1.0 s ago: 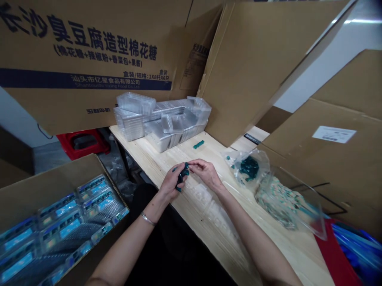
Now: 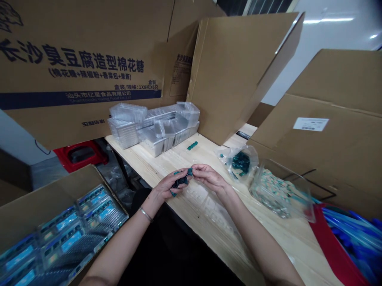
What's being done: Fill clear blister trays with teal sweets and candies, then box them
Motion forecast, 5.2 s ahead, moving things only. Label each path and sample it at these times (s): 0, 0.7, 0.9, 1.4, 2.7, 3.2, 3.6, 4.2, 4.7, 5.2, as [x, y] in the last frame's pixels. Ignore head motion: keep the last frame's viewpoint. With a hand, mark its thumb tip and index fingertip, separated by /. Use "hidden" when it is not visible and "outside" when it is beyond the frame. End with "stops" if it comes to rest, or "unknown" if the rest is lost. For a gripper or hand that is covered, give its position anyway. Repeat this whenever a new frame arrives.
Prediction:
handful of teal sweets: [180, 182] [180, 175] [176, 170] [171, 169] [175, 177] [173, 184] [171, 187] [171, 189] [169, 191] [168, 187]
teal sweet: [190, 171] [187, 164] [190, 149] [186, 149] stops
teal sweet: hidden hidden hidden hidden [180, 167] [180, 172] [180, 176] [180, 180] [180, 178] [176, 175]
left hand: [187, 173]/[190, 173] [186, 164]/[187, 167] [181, 159]/[181, 163] [175, 158]/[176, 161] [181, 168]/[181, 168] [178, 173]/[181, 171] [179, 178]/[179, 175] [180, 182]/[177, 181] [178, 180]/[180, 182] [175, 175]/[177, 178]
right hand: [193, 173]/[192, 172] [189, 165]/[187, 163] [191, 149]/[190, 149] [187, 149]/[185, 150] [183, 167]/[183, 164] [182, 174]/[183, 171] [182, 178]/[183, 175] [181, 180]/[183, 178] [184, 178]/[182, 174] [176, 178]/[175, 175]

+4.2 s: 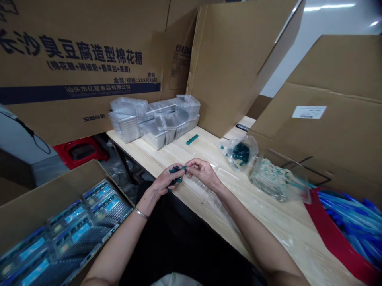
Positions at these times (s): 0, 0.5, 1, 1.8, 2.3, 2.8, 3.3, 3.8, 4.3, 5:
handful of teal sweets: [175, 177] [174, 180] [173, 176] [159, 170] [161, 167] [169, 168] [173, 170] [172, 165] [169, 165] [162, 171]
teal sweet: [184, 168] [184, 167] [180, 165] [172, 145] stops
teal sweet: hidden hidden hidden hidden hidden hidden [178, 157] [176, 159] [173, 161] [175, 146]
left hand: [184, 171]/[182, 170] [182, 168]/[184, 171] [179, 165]/[180, 168] [162, 158]/[166, 160] [159, 154]/[167, 156] [169, 156]/[175, 156] [177, 159]/[178, 160] [177, 162]/[178, 162] [176, 162]/[176, 162] [166, 159]/[169, 163]
right hand: [185, 168]/[187, 167] [188, 167]/[186, 163] [180, 167]/[179, 165] [172, 145]/[171, 146] [169, 151]/[169, 153] [174, 161]/[175, 158] [181, 157]/[179, 153] [179, 162]/[175, 159] [177, 163]/[172, 161] [175, 146]/[174, 145]

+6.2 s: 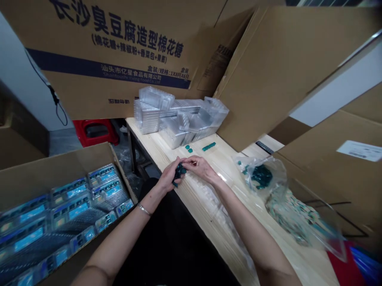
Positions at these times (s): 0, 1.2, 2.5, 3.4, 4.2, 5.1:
handful of teal sweets: [178, 172] [187, 169] [178, 168] [167, 176] [168, 184] [179, 185]
teal sweet: hidden [196, 165] [197, 155] stops
left hand: [181, 158]/[187, 160] [194, 167]/[196, 165] [187, 165]/[186, 167] [172, 163]/[175, 166] [178, 175]/[177, 177] [190, 176]/[189, 175]
right hand: [184, 163]/[184, 163] [198, 165]/[194, 161] [198, 154]/[196, 153] [192, 164]/[190, 162] [185, 183]/[182, 183] [195, 176]/[193, 173]

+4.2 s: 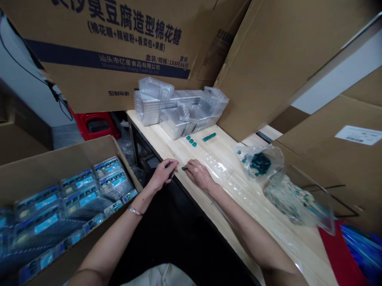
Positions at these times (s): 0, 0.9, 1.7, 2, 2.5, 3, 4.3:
handful of teal sweets: [170, 170] [180, 170] [183, 173] [183, 172] [181, 168] stops
teal sweet: [184, 168] [194, 161] [197, 159] [196, 158] [198, 145] [198, 146] [199, 148]
left hand: [179, 161]/[178, 164] [191, 162]/[189, 162] [193, 161]/[193, 163] [194, 160]/[193, 163] [190, 158]/[191, 158] stops
right hand: [186, 170]/[183, 170] [195, 161]/[193, 159] [197, 160]/[196, 157] [194, 163]/[193, 159] [198, 146]/[197, 145] stops

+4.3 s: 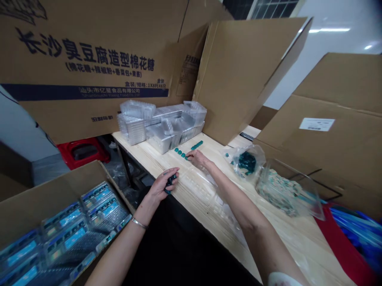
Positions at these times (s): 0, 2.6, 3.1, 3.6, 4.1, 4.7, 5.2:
handful of teal sweets: [171, 180] hidden hidden [179, 179] [188, 182] [191, 183] [192, 186]
teal sweet: hidden hidden hidden hidden hidden [192, 177] [200, 171]
left hand: [178, 170]/[179, 169] [183, 159]/[181, 156] [185, 156]/[182, 154] [182, 163]/[186, 167] [190, 168]/[193, 173] [192, 170]/[195, 175] [198, 172]/[198, 172]
right hand: [188, 159]/[186, 158] [191, 159]/[188, 159] [194, 157]/[190, 153] [185, 175]/[182, 172] [193, 182]/[190, 179] [196, 183]/[193, 179] [204, 172]/[202, 168]

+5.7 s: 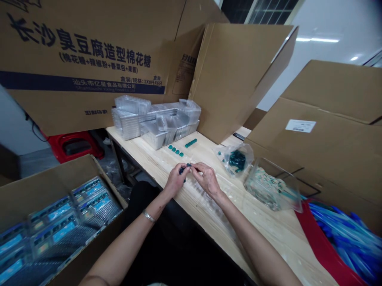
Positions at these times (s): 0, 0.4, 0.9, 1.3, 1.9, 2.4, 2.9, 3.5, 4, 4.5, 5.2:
handful of teal sweets: [181, 171] [181, 172] [181, 173] [180, 172] [179, 171] [176, 172] [175, 169] [165, 174] [166, 173] [174, 179] [177, 175]
teal sweet: [189, 165] [188, 166] [186, 168] [188, 168] [185, 168] [184, 171] [183, 167] [185, 156] stops
teal sweet: hidden hidden hidden hidden hidden hidden hidden hidden hidden [175, 170] [186, 168]
left hand: [190, 168]/[190, 168] [190, 170]/[190, 169] [188, 172]/[189, 171] [188, 171]/[189, 170] [185, 170]/[187, 169] [186, 171]/[184, 173] [182, 167]/[184, 167] [173, 164]/[176, 165] [166, 159]/[172, 162] [175, 163]/[183, 169] [186, 170]/[187, 168]
right hand: [192, 169]/[187, 166] [192, 170]/[187, 172] [189, 170]/[186, 173] [191, 170]/[188, 172] [189, 172]/[187, 174] [188, 173]/[184, 170] [184, 168]/[184, 166] [185, 156]/[183, 157] [184, 158]/[183, 154] [178, 170]/[175, 169] [187, 170]/[188, 168]

